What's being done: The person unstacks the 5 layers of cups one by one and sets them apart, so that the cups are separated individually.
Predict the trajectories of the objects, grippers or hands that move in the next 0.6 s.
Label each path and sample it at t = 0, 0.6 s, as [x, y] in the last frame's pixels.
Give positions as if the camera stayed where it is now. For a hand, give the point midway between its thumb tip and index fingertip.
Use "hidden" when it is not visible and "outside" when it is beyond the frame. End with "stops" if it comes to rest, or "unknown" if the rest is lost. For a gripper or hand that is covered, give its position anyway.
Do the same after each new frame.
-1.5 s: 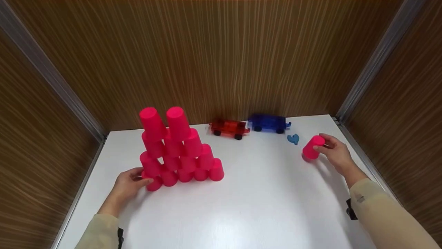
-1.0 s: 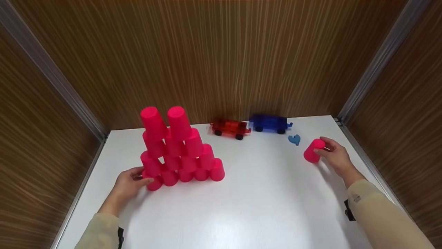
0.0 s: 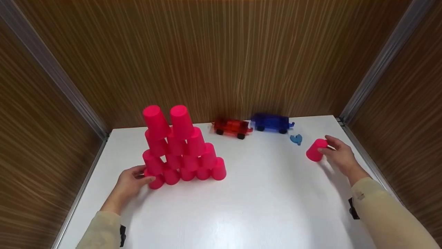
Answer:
right hand: [325, 140] [307, 115]

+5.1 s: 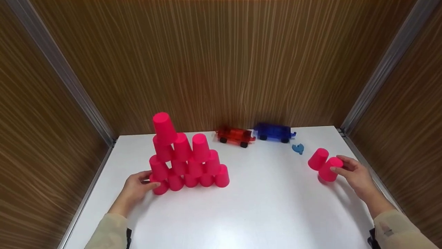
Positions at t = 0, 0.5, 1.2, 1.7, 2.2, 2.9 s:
right hand: [337, 159] [338, 162] [339, 162] [335, 163] [338, 156] [295, 119]

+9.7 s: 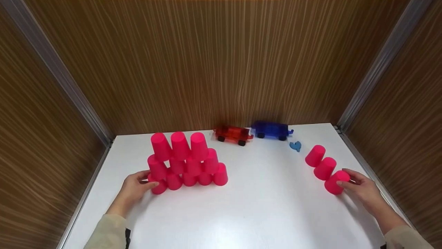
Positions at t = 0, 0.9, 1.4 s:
right hand: [343, 173] [346, 159] [298, 132]

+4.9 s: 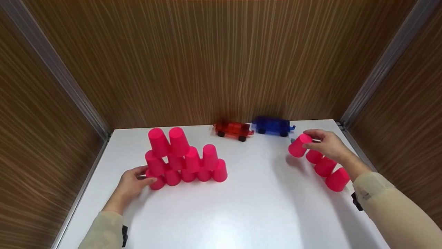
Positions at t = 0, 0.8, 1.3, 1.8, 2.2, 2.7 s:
pink plastic cup: [300, 145] [300, 152] stops
right hand: [306, 137] [307, 145] [307, 147] [306, 147] [306, 147] [302, 131]

